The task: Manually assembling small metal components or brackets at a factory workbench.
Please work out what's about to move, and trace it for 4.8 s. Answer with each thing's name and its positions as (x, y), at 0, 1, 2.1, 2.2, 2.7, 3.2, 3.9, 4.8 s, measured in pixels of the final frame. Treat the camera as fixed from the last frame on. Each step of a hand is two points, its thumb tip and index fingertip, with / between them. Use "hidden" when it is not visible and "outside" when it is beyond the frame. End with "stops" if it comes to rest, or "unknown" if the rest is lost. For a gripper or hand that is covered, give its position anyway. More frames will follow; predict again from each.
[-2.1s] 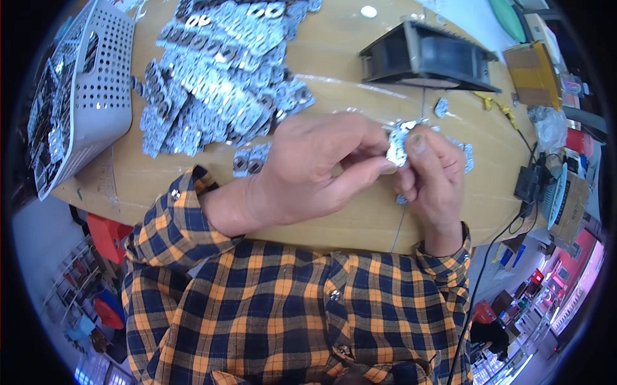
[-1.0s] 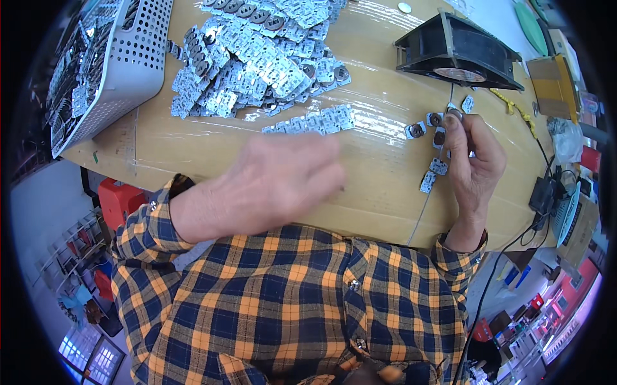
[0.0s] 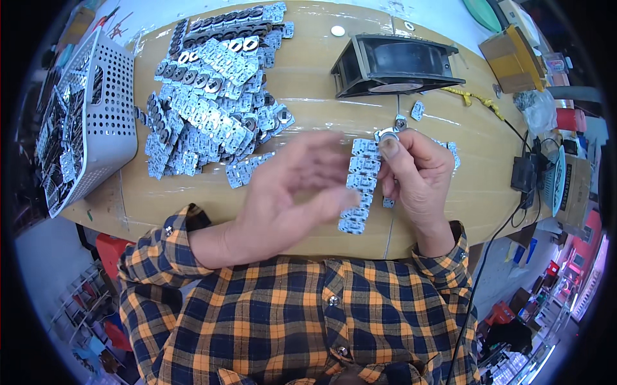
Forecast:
strip of small silver circuit boards: (360, 186) (336, 183) (365, 162) (366, 170) (334, 167) stops
silver coin cell battery: (387, 137) (377, 173) (386, 134) (389, 132) (375, 163) (372, 165) hidden hidden
left hand: (350, 192)/(349, 151) (342, 189)/(348, 179) (344, 172)/(359, 155) (344, 174)/(361, 159) (342, 169)/(354, 160) (343, 167)/(353, 159) (352, 172)/(354, 159) (339, 164)/(353, 153)
right hand: (387, 142)/(380, 155) (374, 175)/(372, 186) (390, 139)/(382, 161) (390, 139)/(386, 157) (373, 166)/(376, 172) (366, 170)/(369, 171) (386, 151)/(380, 179) (381, 142)/(376, 168)

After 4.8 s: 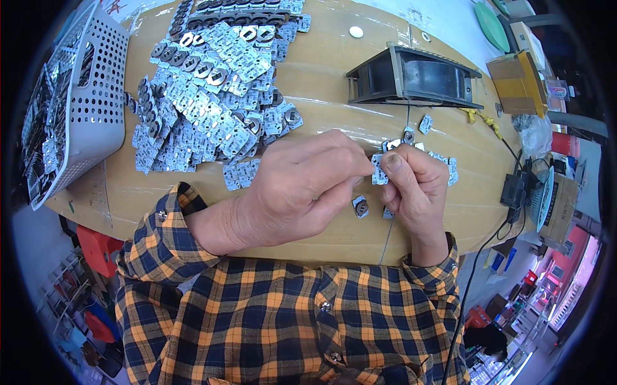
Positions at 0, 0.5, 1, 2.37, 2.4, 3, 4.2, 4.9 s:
strip of small silver circuit boards: (343, 174) (342, 172) (342, 173) (365, 156) (365, 156) (361, 173) (360, 172) (365, 167)
silver coin cell battery: hidden (384, 172) (381, 176) (395, 153) (395, 154) hidden hidden hidden
left hand: (347, 174)/(365, 166) (357, 171)/(369, 160) (356, 175)/(368, 166) (346, 166)/(362, 150) (347, 165)/(363, 149) (353, 174)/(368, 162) (361, 179)/(371, 169) (349, 170)/(366, 153)
right hand: (390, 155)/(381, 179) (387, 170)/(385, 182) (380, 176)/(380, 185) (396, 157)/(389, 180) (398, 157)/(390, 180) (388, 175)/(389, 176) (379, 176)/(383, 179) (399, 154)/(385, 174)

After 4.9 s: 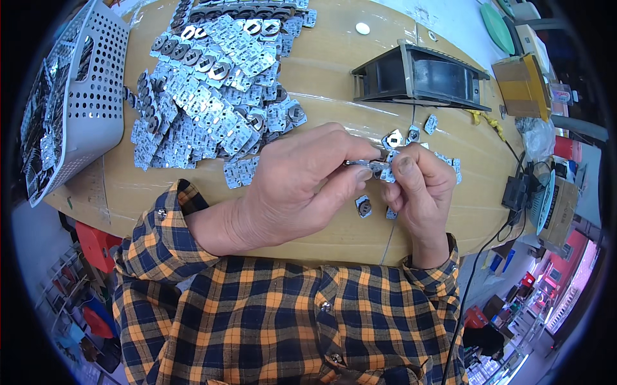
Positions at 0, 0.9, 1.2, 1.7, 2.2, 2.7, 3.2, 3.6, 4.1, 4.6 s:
strip of small silver circuit boards: (369, 167) (368, 157) (367, 160) (373, 173) (376, 171) (377, 173) (373, 163) (373, 182) (383, 174) (387, 173)
silver coin cell battery: hidden (394, 156) (399, 169) hidden hidden hidden (402, 171) (384, 177) hidden hidden
left hand: (353, 169)/(370, 153) (353, 161)/(367, 147) (358, 168)/(366, 148) (365, 183)/(372, 166) (356, 173)/(372, 155) (358, 169)/(374, 154) (361, 166)/(376, 151) (364, 188)/(377, 175) (375, 190)/(379, 163) (378, 195)/(371, 173)
right hand: (403, 154)/(389, 173) (393, 162)/(396, 160) (395, 173)/(395, 168) (383, 182)/(383, 183) (401, 156)/(390, 182) (393, 162)/(382, 185) (396, 171)/(397, 174) (380, 182)/(381, 189) (400, 162)/(384, 187) (407, 161)/(388, 183)

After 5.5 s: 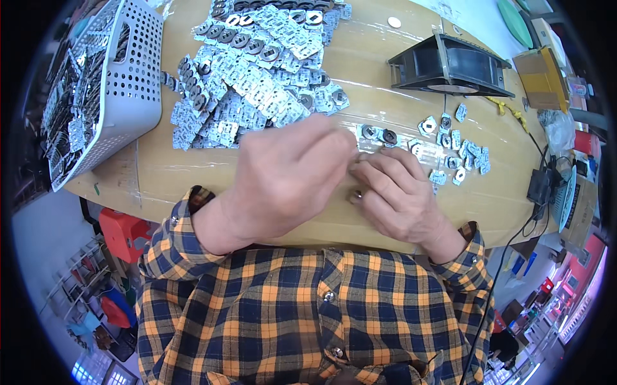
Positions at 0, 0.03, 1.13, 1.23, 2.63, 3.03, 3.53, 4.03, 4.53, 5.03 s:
strip of small silver circuit boards: (349, 133) (345, 135) (330, 168) (329, 176) (347, 178) (375, 193) (397, 155) (400, 152) (395, 148) (369, 170)
silver coin cell battery: hidden hidden (392, 159) (406, 153) (400, 176) hidden hidden hidden (431, 145) (408, 178)
left hand: (339, 153)/(346, 139) (337, 159)/(344, 147) (349, 170)/(322, 156) (348, 157)/(326, 138) (349, 180)/(342, 152) (379, 202)/(386, 175) (385, 162)/(398, 148) (370, 155)/(395, 137) (378, 154)/(390, 139) (376, 179)/(380, 174)
right hand: (375, 188)/(382, 188) (371, 190)/(376, 190) (400, 163)/(400, 172) (412, 157)/(407, 167) (402, 177)/(398, 185) (416, 189)/(412, 198) (429, 148)/(422, 173) (418, 152)/(416, 172) (427, 147)/(429, 159) (406, 180)/(413, 185)

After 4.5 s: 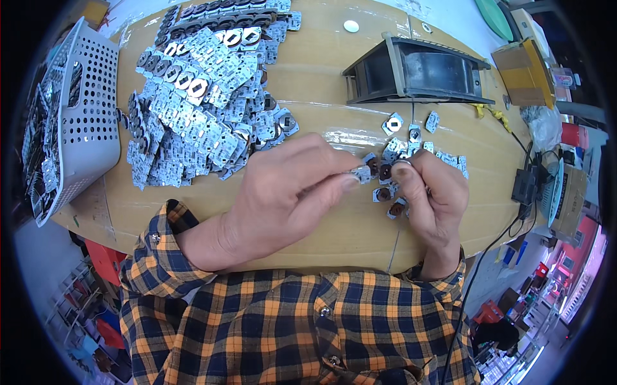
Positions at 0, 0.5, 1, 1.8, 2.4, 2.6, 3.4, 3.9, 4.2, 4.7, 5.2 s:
strip of small silver circuit boards: (357, 174) (329, 199) (329, 199) (365, 193) (369, 192) (344, 189) (336, 190) (344, 195) (337, 201) (364, 185) (376, 197)
silver coin cell battery: (401, 165) (374, 204) (371, 206) hidden hidden (411, 169) (387, 196) hidden hidden hidden (401, 167)
left hand: (339, 181)/(351, 164) (338, 209)/(342, 203) (338, 211)/(340, 207) (343, 198)/(359, 186) (343, 196)/(359, 187) (347, 195)/(361, 182) (353, 199)/(363, 182) (366, 199)/(368, 188) (359, 201)/(359, 194) (336, 184)/(357, 171) (350, 207)/(373, 194)
right hand: (396, 168)/(400, 180) (371, 207)/(382, 211) (367, 215)/(378, 221) (395, 177)/(387, 202) (393, 175)/(386, 201) (407, 167)/(410, 187) (389, 195)/(388, 201) (374, 200)/(377, 200) (392, 184)/(388, 213) (388, 176)/(387, 200) (405, 165)/(399, 188)

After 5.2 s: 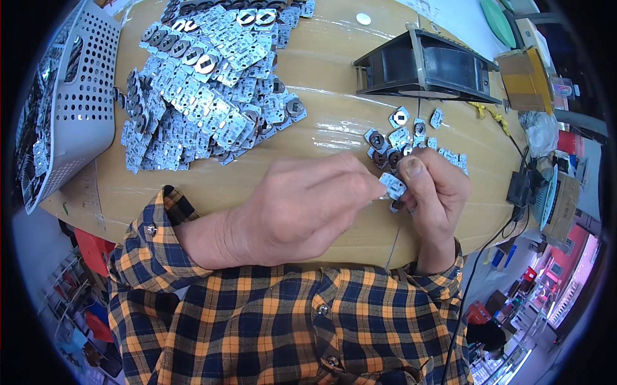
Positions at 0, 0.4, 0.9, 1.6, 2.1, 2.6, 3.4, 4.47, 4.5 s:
strip of small silver circuit boards: (386, 189) (355, 183) (375, 188) (365, 177) (366, 184) (372, 182) (369, 180) (363, 173) (364, 172)
silver coin cell battery: (409, 161) (393, 187) hidden hidden hidden (397, 181) hidden hidden hidden
left hand: (358, 198)/(384, 185) (359, 189)/(375, 174) (368, 188)/(373, 188) (358, 183)/(369, 166) (363, 193)/(370, 174) (359, 186)/(376, 173) (365, 190)/(369, 178) (354, 180)/(367, 161) (354, 180)/(367, 161)
right hand: (413, 159)/(405, 182) (386, 191)/(389, 194) (409, 179)/(401, 207) (402, 170)/(393, 196) (402, 167)/(398, 190) (390, 187)/(394, 191) (404, 169)/(390, 196) (406, 159)/(397, 186) (406, 158)/(397, 185)

